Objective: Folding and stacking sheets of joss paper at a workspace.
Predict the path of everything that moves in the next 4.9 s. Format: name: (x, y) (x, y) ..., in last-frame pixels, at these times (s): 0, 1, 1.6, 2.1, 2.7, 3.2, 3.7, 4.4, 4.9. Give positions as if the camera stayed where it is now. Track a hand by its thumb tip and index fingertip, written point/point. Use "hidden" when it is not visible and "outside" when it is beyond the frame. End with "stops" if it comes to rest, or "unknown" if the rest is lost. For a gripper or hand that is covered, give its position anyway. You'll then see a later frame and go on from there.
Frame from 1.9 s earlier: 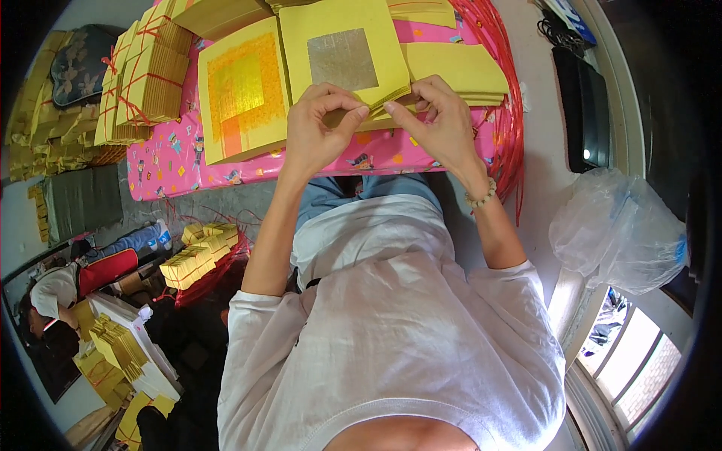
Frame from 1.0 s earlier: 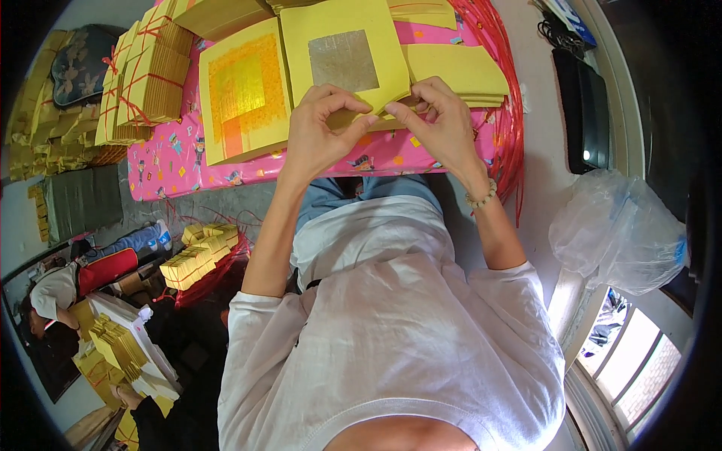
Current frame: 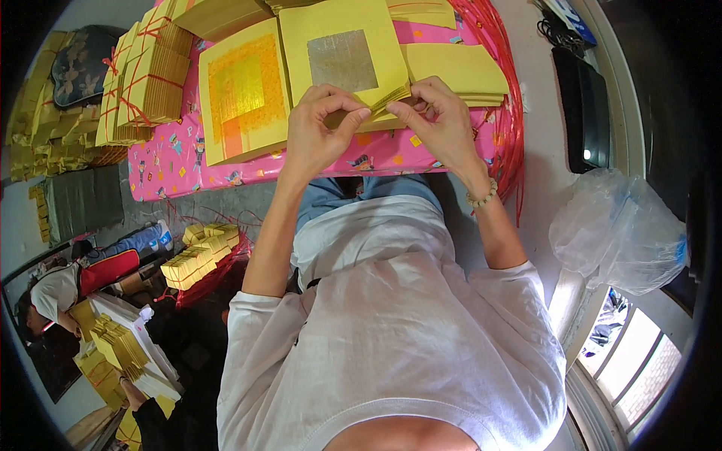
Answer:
sheaf of yellow joss paper with silver foil square: (342, 61) (337, 38) (358, 49) (368, 37) (377, 28) (378, 31) (377, 28) (376, 39) (376, 57)
left hand: (364, 113)/(361, 110) (344, 86)/(345, 65) (336, 61)/(330, 39) (352, 53)/(340, 40) (354, 34)/(337, 18) (343, 20)/(353, 7) (349, 29)/(350, 4) (354, 41)/(348, 17) (353, 52)/(350, 27)
right hand: (388, 111)/(410, 102) (396, 54)/(394, 40) (366, 85)/(364, 31) (368, 61)/(381, 17) (381, 29)/(390, 6) (387, 21)/(388, 3) (386, 32)/(391, 1) (389, 38)/(386, 14) (412, 9)/(403, 10)

